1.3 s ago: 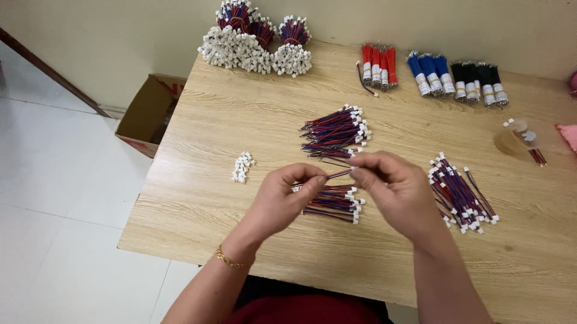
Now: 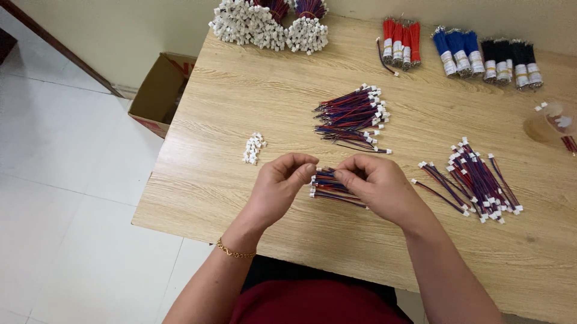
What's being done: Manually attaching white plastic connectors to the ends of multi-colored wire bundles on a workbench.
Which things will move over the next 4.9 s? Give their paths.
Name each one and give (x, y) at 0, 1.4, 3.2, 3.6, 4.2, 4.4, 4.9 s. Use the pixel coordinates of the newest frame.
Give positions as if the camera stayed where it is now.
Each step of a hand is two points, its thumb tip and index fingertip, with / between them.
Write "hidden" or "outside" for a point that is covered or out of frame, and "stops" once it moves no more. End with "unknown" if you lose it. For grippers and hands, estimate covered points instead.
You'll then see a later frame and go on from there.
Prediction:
red and blue wire lead with white plug: (339, 170) (344, 173) hidden (439, 249) (365, 193) stops
left hand: (312, 166)/(316, 161) (278, 161)/(276, 151) (463, 278)/(469, 274) (422, 240)/(428, 241) (331, 200)/(334, 193) stops
right hand: (340, 177)/(335, 176) (320, 181)/(319, 178) unknown

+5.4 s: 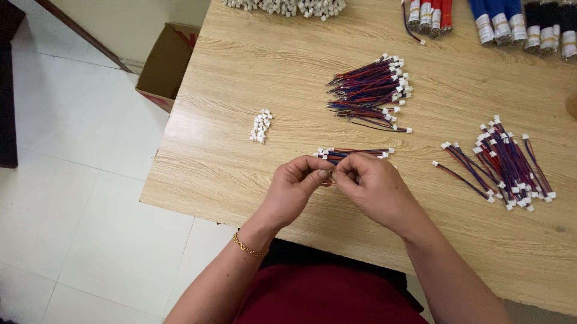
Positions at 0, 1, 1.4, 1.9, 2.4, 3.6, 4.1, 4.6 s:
red and blue wire lead with white plug: (359, 164) (357, 179) (357, 178) (359, 167) (356, 154) hidden hidden hidden
red and blue wire lead with white plug: (380, 128) (380, 128) (380, 128) (380, 128) (376, 130) (363, 162) (345, 159) (350, 159)
small white plastic connector: (329, 173) (329, 167) (330, 166) (332, 165) (323, 153) hidden hidden hidden
left hand: (327, 172)/(331, 166) (324, 168)/(329, 162) (324, 167)/(328, 161) (329, 167)/(332, 160) (318, 164)/(319, 156) (342, 166)/(346, 164) (319, 162)/(318, 167) (320, 159)/(323, 152)
right hand: (333, 177)/(338, 179) (342, 169)/(344, 175) (342, 168)/(345, 173) (340, 168)/(343, 171) (403, 141)/(410, 128) (389, 162)/(388, 151) (350, 158)/(351, 148) (341, 165)/(340, 165)

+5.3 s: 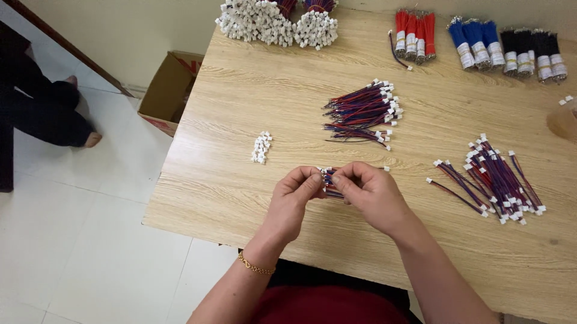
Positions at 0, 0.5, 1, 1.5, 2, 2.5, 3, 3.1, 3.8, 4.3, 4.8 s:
red and blue wire lead with white plug: (354, 172) (353, 174) (354, 175) (355, 176) (355, 174) (354, 180) (355, 183) stops
left hand: (319, 175)/(322, 177) (317, 175)/(320, 177) (319, 177)/(323, 177) (320, 177)/(323, 182) (322, 177)/(327, 179) (316, 177)/(321, 178) (319, 181)/(321, 183) (318, 183)/(319, 183) (266, 164)/(258, 162) (270, 163)/(262, 156) (271, 159)/(268, 155)
right hand: (334, 180)/(332, 180) (331, 181)/(329, 178) (332, 184)/(334, 182) (332, 185)/(330, 183) (334, 180)/(336, 179) (330, 182)/(329, 182) (329, 187)/(329, 185) (328, 188)/(328, 185) (323, 186)/(322, 187) (326, 192)/(326, 191) (327, 192)/(326, 191)

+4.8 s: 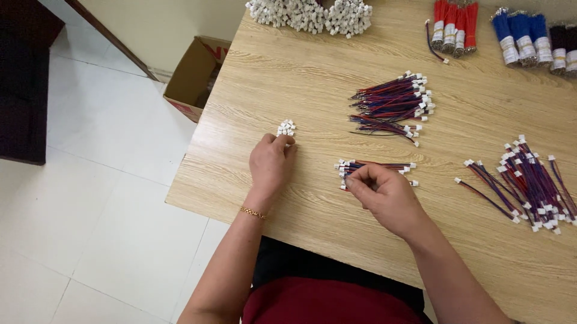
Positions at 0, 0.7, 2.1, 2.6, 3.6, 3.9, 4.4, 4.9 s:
red and blue wire lead with white plug: (380, 181) (383, 179) (383, 175) (382, 176) (384, 180) (385, 179) (379, 165) (379, 165)
small white plastic connector: hidden hidden (348, 176) (349, 176) (354, 169) (356, 169) (352, 165) (348, 161)
left hand: (293, 148)/(291, 144) (294, 147)/(294, 145) (344, 175)/(348, 169) (348, 174)/(351, 168) (350, 169)/(354, 165) (352, 170)/(355, 164) (349, 171)/(351, 166) (341, 168)/(343, 160)
right hand: (350, 185)/(349, 184) (356, 183)/(356, 182) (358, 184)/(361, 186) (357, 179)/(357, 180) (367, 176)/(370, 178) (366, 174)/(370, 177) (381, 162)/(379, 153) (404, 138)/(408, 132)

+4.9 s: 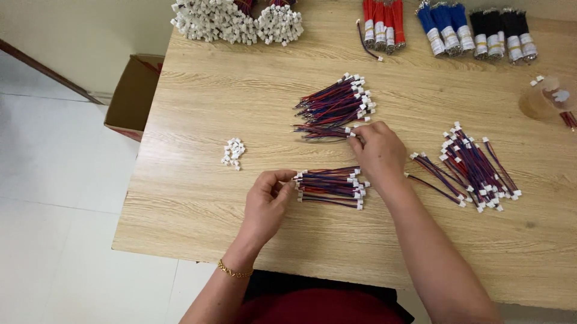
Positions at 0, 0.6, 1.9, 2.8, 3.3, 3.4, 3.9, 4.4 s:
red and blue wire lead with white plug: (326, 135) (329, 156) (320, 178) (328, 179) stops
left hand: (292, 184)/(293, 175) (335, 161)/(335, 142) (308, 181)/(311, 182) (312, 173)/(312, 177) (305, 174)/(308, 178) (301, 174)/(306, 178) (299, 173)/(304, 178) (303, 174)/(308, 170)
right hand: (352, 141)/(354, 134) (350, 151)/(348, 148) (323, 181)/(323, 174) (315, 182)/(320, 183) (321, 183)/(322, 183) stops

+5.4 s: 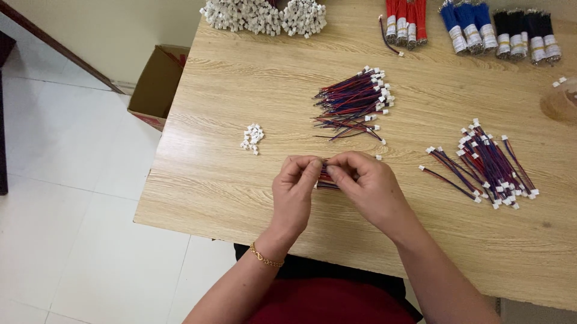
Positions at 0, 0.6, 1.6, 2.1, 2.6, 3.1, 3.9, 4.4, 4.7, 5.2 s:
red and blue wire lead with white plug: (350, 161) (349, 162) (348, 163) (347, 163) (348, 164) (347, 167) (348, 169) (346, 173) stops
small white plastic connector: hidden hidden hidden hidden hidden hidden (299, 167) (310, 176) stops
left hand: (317, 160)/(321, 160) (313, 159)/(321, 167) (311, 165)/(314, 165) (310, 166)/(315, 167) (303, 164)/(310, 162) (252, 163)/(244, 158) (295, 168)/(296, 162) (304, 169)/(315, 168) stops
right hand: (331, 170)/(328, 164) (327, 168)/(329, 168) (322, 173)/(326, 173) (321, 172)/(325, 173) (323, 173)/(326, 174) (321, 177)/(324, 176) (324, 180)/(325, 180) (322, 182)/(325, 183) stops

